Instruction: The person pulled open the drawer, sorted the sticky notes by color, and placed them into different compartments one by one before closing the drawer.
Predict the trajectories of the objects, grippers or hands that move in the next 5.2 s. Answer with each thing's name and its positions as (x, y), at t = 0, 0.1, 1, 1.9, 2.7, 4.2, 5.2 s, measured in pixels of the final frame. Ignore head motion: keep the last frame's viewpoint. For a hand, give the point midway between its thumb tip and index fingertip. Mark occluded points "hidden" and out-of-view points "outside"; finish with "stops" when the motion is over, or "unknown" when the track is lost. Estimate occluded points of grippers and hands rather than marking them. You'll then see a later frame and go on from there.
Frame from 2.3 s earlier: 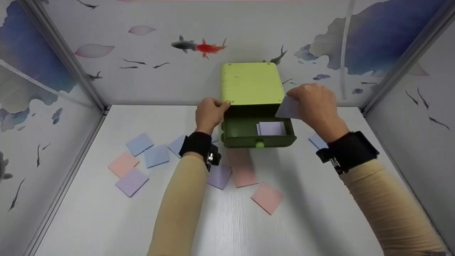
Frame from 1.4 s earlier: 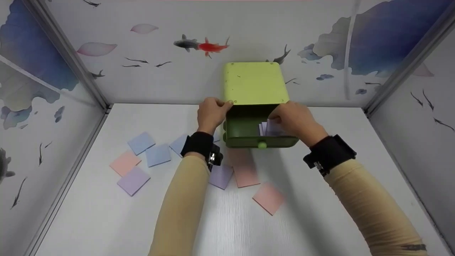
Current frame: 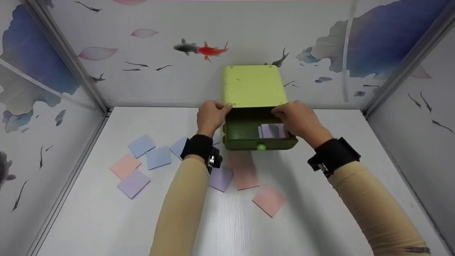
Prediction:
purple sticky note pad: (221, 178) (221, 178) (221, 178) (221, 178) (221, 181) (216, 182) (208, 169)
left hand: (232, 109) (232, 109) (232, 109) (220, 149) (228, 177) (225, 173) (217, 157)
right hand: (277, 115) (281, 112) (286, 108) stops

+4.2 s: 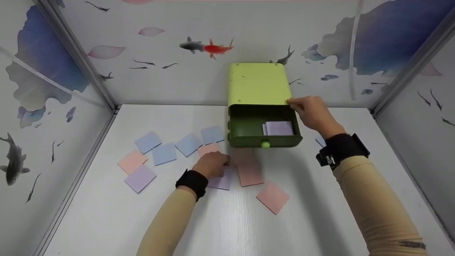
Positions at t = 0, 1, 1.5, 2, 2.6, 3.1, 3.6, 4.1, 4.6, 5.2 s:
purple sticky note pad: (220, 178) (212, 164) (208, 145) (208, 125) (233, 111) (249, 121) (249, 126) (250, 128) stops
left hand: (229, 170) (221, 154) (218, 136) (215, 115) (240, 102) (254, 112) (256, 119) (253, 119) (252, 123) (252, 119)

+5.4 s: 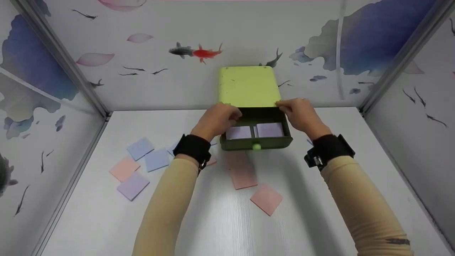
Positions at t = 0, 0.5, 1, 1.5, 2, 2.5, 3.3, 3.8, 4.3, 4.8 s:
left hand: (241, 120) (229, 118) (201, 128) (171, 149) (145, 170) (140, 182) (145, 183) (147, 181) (146, 175) (147, 165)

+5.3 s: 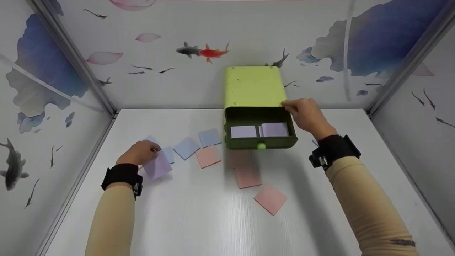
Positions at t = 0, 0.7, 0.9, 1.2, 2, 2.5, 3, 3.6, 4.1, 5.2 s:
purple sticky note pad: (156, 166) (183, 145) (192, 139) (205, 128) (243, 116) (245, 127) (245, 127) (247, 130) (243, 129) (243, 129)
left hand: (163, 152) (192, 132) (201, 127) (215, 117) (250, 108) (254, 119) (249, 122) (249, 127) (250, 122) (264, 145)

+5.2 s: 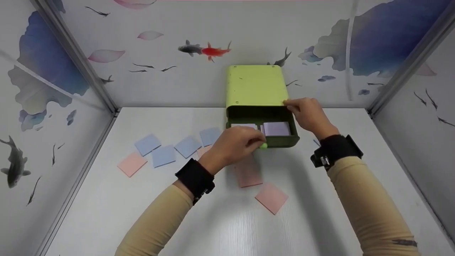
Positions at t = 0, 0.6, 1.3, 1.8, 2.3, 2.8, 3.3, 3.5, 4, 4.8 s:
green drawer with round knob: (262, 133) (262, 133) (262, 133) (262, 128) (260, 118) (259, 115) stops
left hand: (266, 144) (259, 154) (267, 153) (266, 146) (264, 133) (264, 128) (263, 122) (263, 121) (263, 120) (241, 107)

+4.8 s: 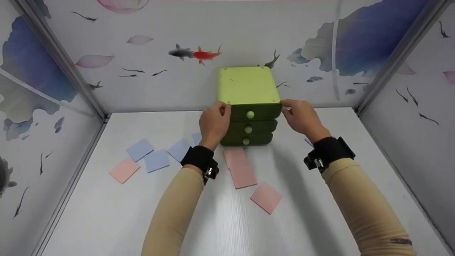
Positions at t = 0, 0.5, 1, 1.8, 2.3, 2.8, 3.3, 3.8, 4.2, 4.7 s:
green drawer with round knob: (249, 127) (249, 127) (249, 127) (246, 124) (247, 126) (248, 130) (249, 132) (251, 137) (253, 140) (254, 142)
left hand: (233, 109) (226, 100) stops
right hand: (285, 107) (286, 132) (261, 140) (254, 135) (255, 137) (256, 144) (257, 148) (259, 156) (261, 166) (261, 169)

